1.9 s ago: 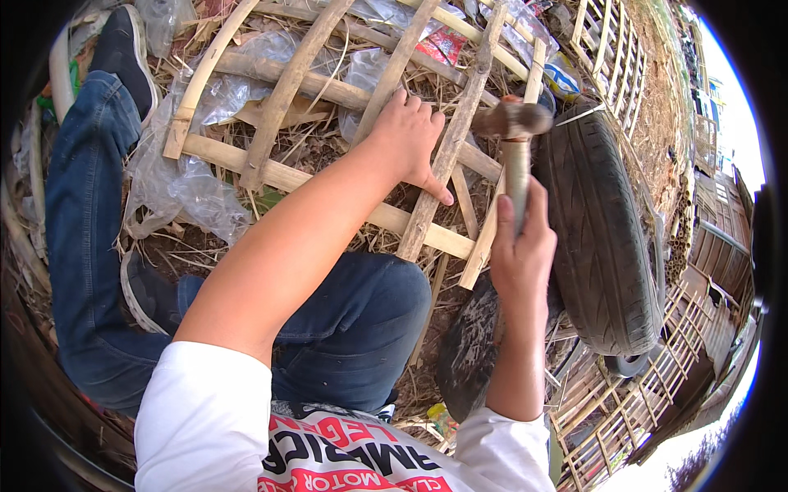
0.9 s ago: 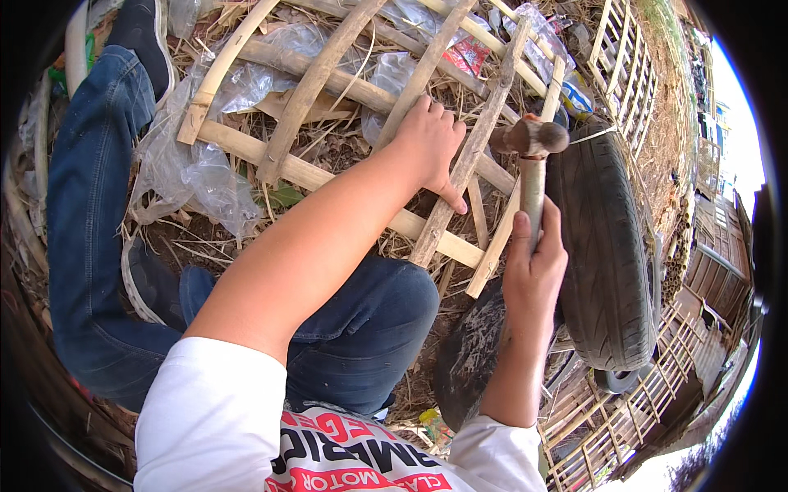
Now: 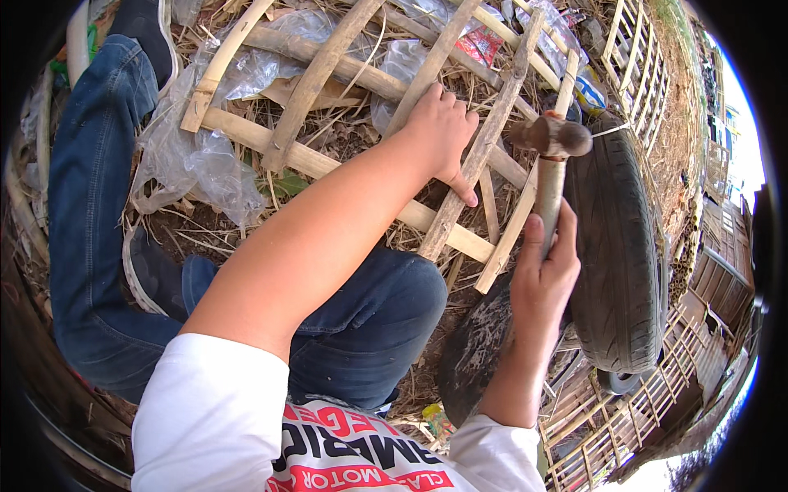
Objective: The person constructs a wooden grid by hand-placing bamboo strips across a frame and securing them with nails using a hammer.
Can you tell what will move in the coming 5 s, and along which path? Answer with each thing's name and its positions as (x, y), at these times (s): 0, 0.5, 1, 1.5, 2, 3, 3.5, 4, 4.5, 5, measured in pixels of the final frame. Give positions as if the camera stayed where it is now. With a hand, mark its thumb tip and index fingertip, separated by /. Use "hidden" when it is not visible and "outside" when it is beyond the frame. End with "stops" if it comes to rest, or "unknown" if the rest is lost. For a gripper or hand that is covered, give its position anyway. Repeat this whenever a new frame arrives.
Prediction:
rusty hammer with pale handle: (550, 181) (563, 187) (552, 185) (556, 187) (553, 183) (534, 185) stops
right hand: (535, 215)/(552, 196) (550, 216)/(560, 200) (539, 219)/(552, 203) (545, 223)/(557, 208) (543, 219)/(553, 207) (526, 217)/(534, 210) stops

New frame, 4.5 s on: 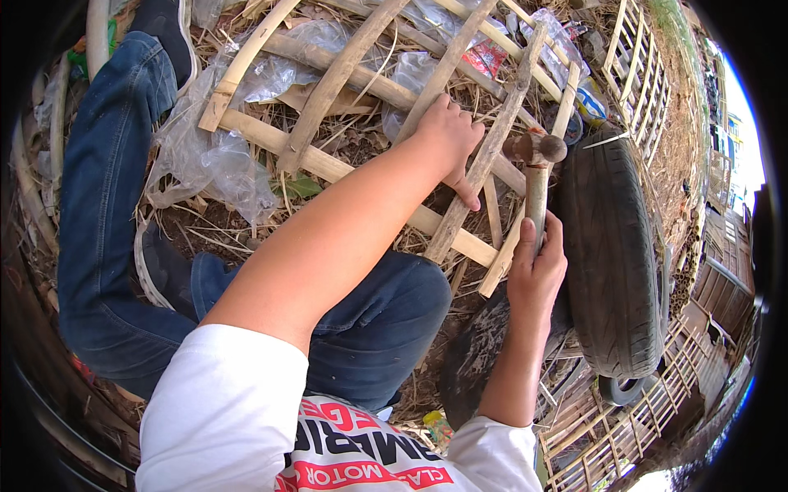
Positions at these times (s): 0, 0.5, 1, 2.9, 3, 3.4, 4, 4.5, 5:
rusty hammer with pale handle: (537, 188) (536, 191) (536, 194) (534, 186) (538, 187) (525, 186) (505, 187) (536, 185) (528, 173)
left hand: (466, 209)/(463, 128) (467, 210)/(462, 128) (466, 209)/(463, 128) (465, 211)/(462, 130) (464, 210)/(461, 130) (466, 206)/(464, 128) (466, 203)/(467, 116) (455, 209)/(455, 113) unknown
right hand: (528, 220)/(537, 215) (527, 223)/(534, 215) (529, 225)/(535, 218) (527, 219)/(533, 211) (529, 220)/(535, 212) (519, 219)/(526, 214) (491, 216)/(511, 209) (518, 213)/(523, 217) (510, 201)/(522, 206)

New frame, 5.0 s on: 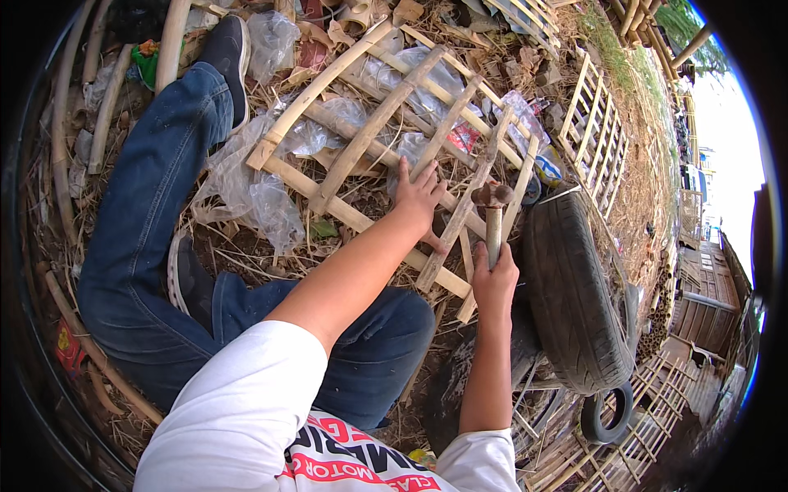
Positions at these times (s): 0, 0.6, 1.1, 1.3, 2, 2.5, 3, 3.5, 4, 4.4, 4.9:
rusty hammer with pale handle: (494, 223) (495, 228) (490, 229) (480, 227) (501, 221) (492, 225) (486, 223) (480, 221) (478, 220) (482, 216) (495, 217)
right hand: (481, 244)/(490, 249) (481, 247)/(489, 252) (482, 244)/(486, 254) (473, 243)/(480, 256) (494, 235)/(493, 252) (484, 239)/(486, 255) (484, 237)/(488, 251) (476, 236)/(482, 252) (472, 235)/(478, 252) (476, 234)/(480, 251) (487, 233)/(489, 249)

